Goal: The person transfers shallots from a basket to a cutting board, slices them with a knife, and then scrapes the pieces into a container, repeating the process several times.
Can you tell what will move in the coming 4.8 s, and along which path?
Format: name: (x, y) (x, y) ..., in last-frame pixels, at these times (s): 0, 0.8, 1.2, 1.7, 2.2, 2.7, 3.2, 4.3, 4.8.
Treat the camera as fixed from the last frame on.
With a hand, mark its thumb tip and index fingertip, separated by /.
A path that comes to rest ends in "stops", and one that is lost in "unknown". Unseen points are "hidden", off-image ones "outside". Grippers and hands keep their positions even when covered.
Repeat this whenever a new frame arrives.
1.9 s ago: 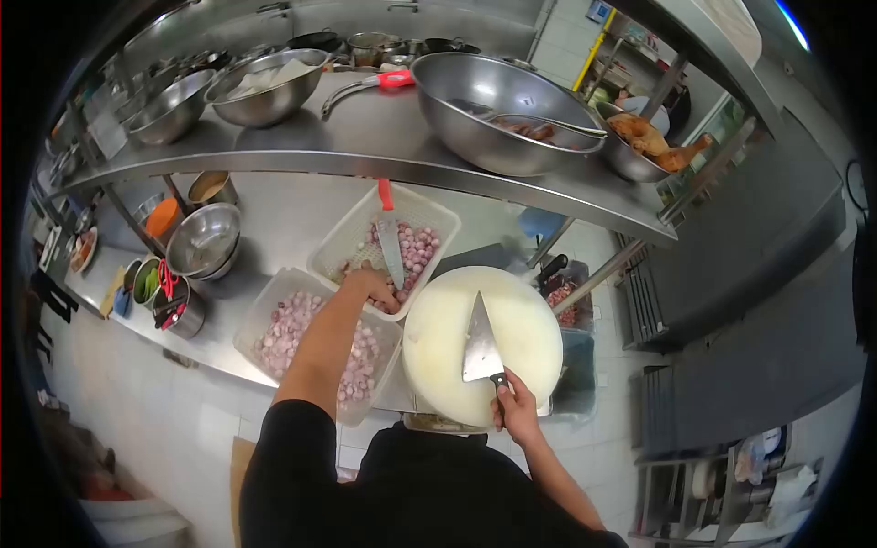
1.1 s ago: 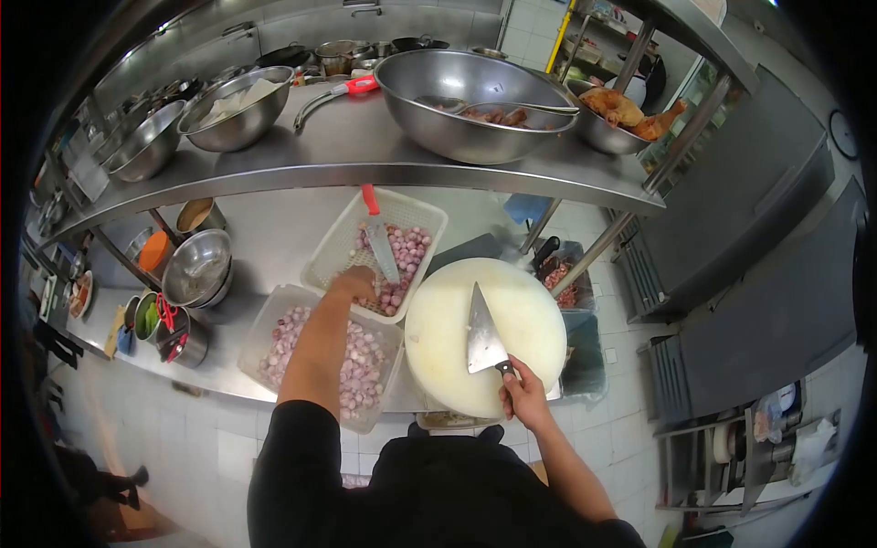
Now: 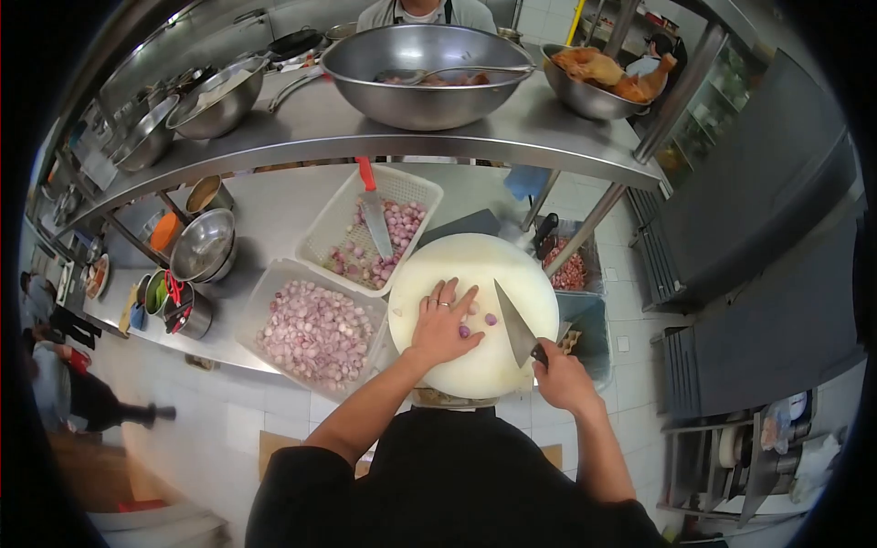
black-handled wide kitchen knife: (521, 332) (543, 319) (505, 362) (487, 364) (487, 364) (500, 352) (498, 363) stops
handful of peeled purple shallots: (466, 323) (457, 305) (455, 316) stops
left hand: (479, 337)/(474, 291) (492, 342)/(494, 333) (468, 374)/(466, 369) (462, 373)/(465, 371) (461, 373)/(466, 369) (473, 367)/(474, 357) (472, 369)/(474, 365) stops
right hand: (539, 364)/(545, 341) (564, 351)/(559, 335) (539, 375)/(535, 357) (520, 375)/(527, 363) (519, 376)/(525, 365) (533, 368)/(541, 359) (532, 378)/(540, 369) (531, 380)/(539, 372) (529, 383)/(535, 375)

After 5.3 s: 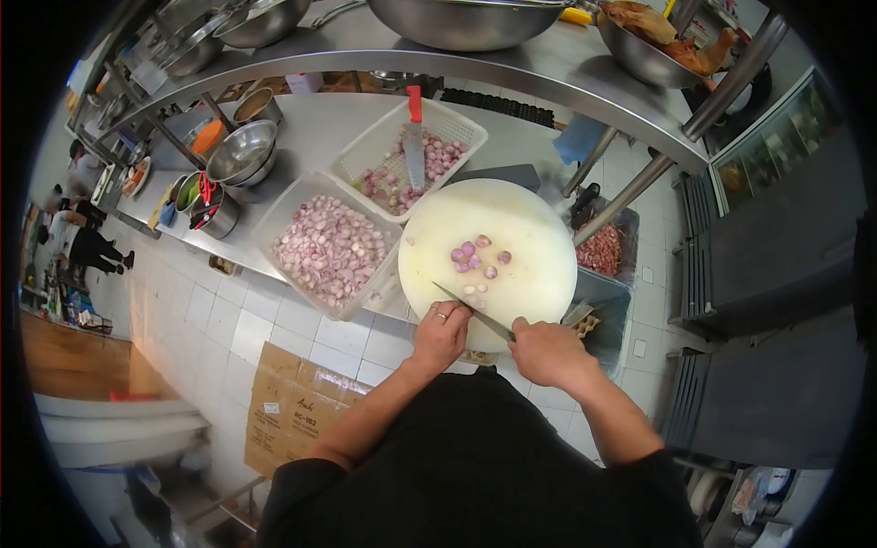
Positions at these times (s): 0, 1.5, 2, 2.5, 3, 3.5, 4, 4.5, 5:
black-handled wide kitchen knife: (486, 321) (534, 322) (540, 324) (542, 323) (546, 333) (549, 337) (549, 332) (532, 311) (507, 334)
red-handled knife: (414, 137) (414, 137) (425, 133) (483, 157) (666, 263) (628, 263) (596, 283) (578, 303) (578, 303)
left hand: (463, 318)/(468, 313) (432, 113)/(416, 108) (413, 103)/(407, 93) (458, 180)/(466, 162) (634, 276)/(658, 252) (611, 272)/(625, 254) (607, 257)/(615, 232) (470, 292)/(471, 279) (466, 279)/(469, 268)
right hand: (512, 346)/(525, 339) (536, 374)/(553, 378) (538, 371)/(553, 378) (544, 374)/(556, 380) (547, 379)/(554, 382) (550, 379)/(559, 381) (551, 377)/(562, 380) (551, 353)/(565, 351) (537, 353)/(545, 348)

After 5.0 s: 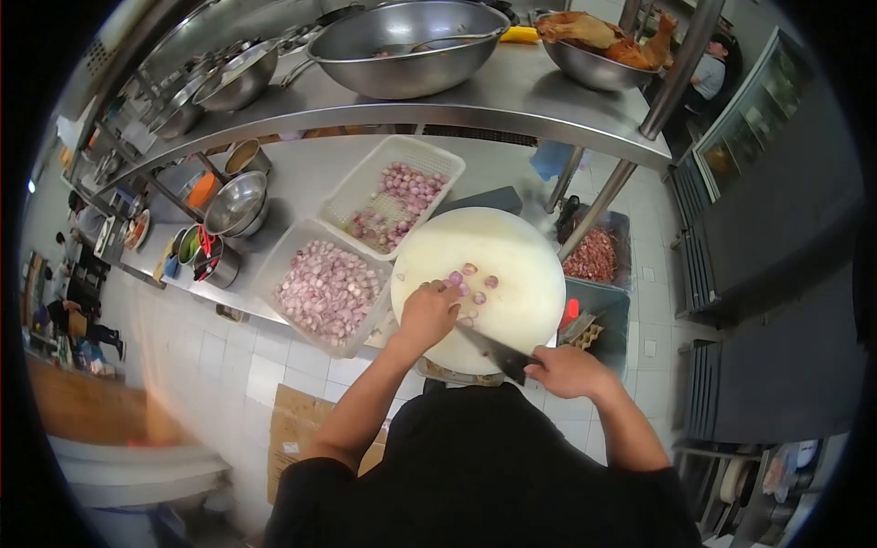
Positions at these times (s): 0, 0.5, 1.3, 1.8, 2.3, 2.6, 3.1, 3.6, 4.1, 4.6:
black-handled wide kitchen knife: (499, 355) (486, 343) (467, 339) (464, 344) (466, 345) (467, 345) (464, 345) (473, 337) (495, 323) (463, 334)
left hand: (455, 308)/(457, 296) (452, 344)/(452, 339) (448, 343)/(450, 337) (445, 347)/(447, 341) (445, 347)/(446, 341) (444, 348)/(445, 342) (445, 346)/(446, 343) (428, 304)/(421, 295) (442, 331)/(441, 321) (444, 342)/(441, 335)
right hand: (530, 370)/(538, 364) (513, 364)/(527, 354) (496, 363)/(511, 350) (491, 362)/(506, 352) (491, 363)/(505, 352) (489, 363)/(504, 351) (489, 363)/(505, 354) (497, 358)/(511, 347) (519, 342)/(535, 334) (488, 351)/(502, 340)

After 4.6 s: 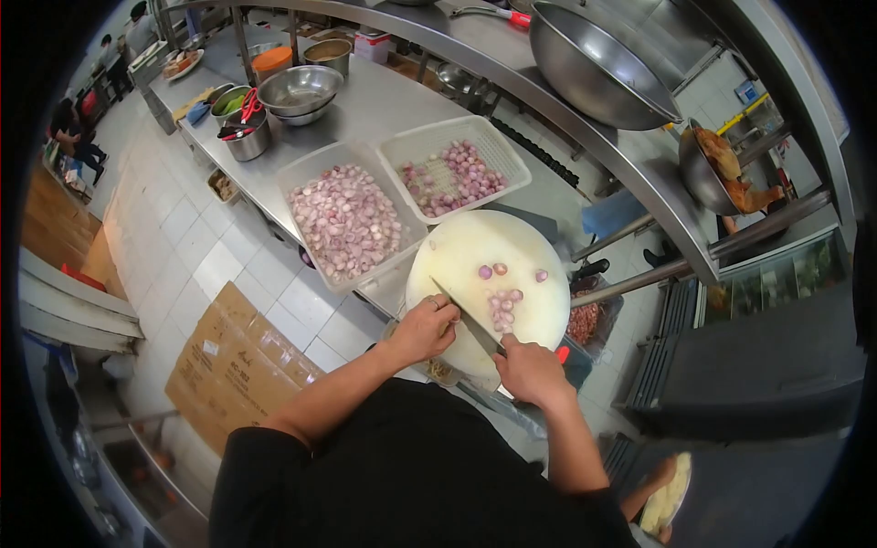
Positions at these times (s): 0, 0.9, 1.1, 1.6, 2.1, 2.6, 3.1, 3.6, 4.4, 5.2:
right hand: (494, 356)/(508, 352) (509, 364)/(525, 356) (500, 364)/(517, 354) (502, 362)/(518, 354) (512, 360)/(523, 352) (499, 364)/(513, 358) (503, 367)/(517, 360) (501, 367)/(517, 360) (492, 362)/(506, 360) (497, 359)/(510, 358)

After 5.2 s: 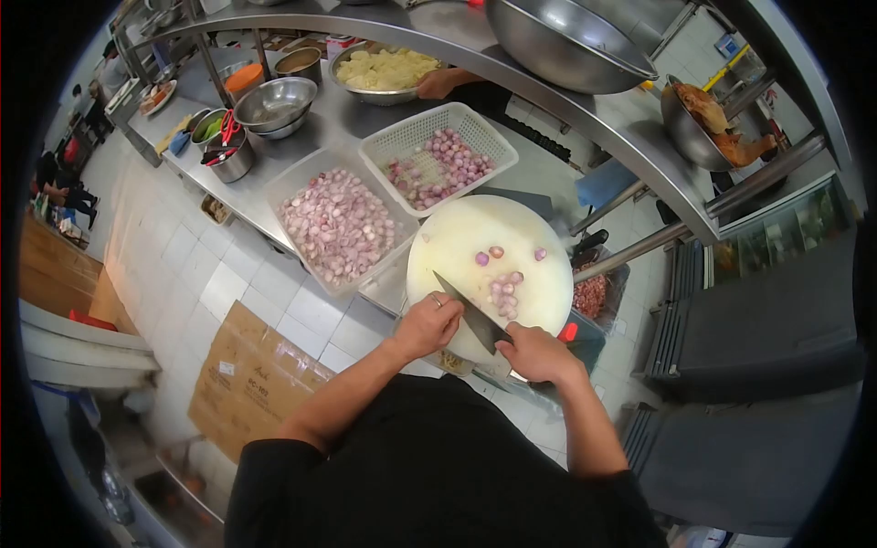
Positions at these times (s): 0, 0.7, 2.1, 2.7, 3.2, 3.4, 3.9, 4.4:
black-handled wide kitchen knife: (480, 323) (505, 303) (494, 315) (485, 313) (484, 312) (504, 302) (489, 316) (489, 320)
right hand: (502, 344)/(515, 342) (522, 332)/(534, 332) (511, 339)/(523, 336) (504, 338)/(516, 334) (505, 337)/(516, 334) (519, 328)/(530, 326) (506, 340)/(518, 336) (511, 345)/(522, 341)

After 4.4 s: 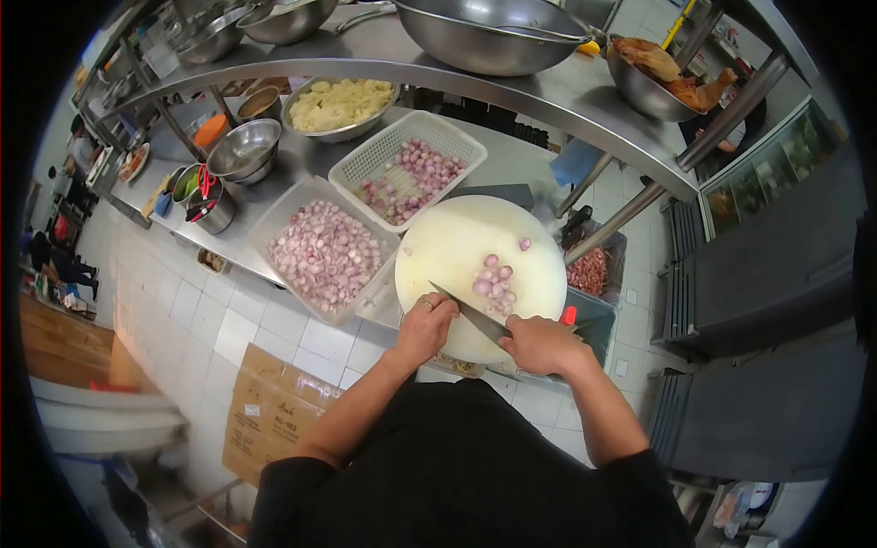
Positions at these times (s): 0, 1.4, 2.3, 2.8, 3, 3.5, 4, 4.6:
black-handled wide kitchen knife: (480, 321) (470, 319) (490, 304) (469, 314) (471, 317) (465, 315) (491, 302) (481, 319)

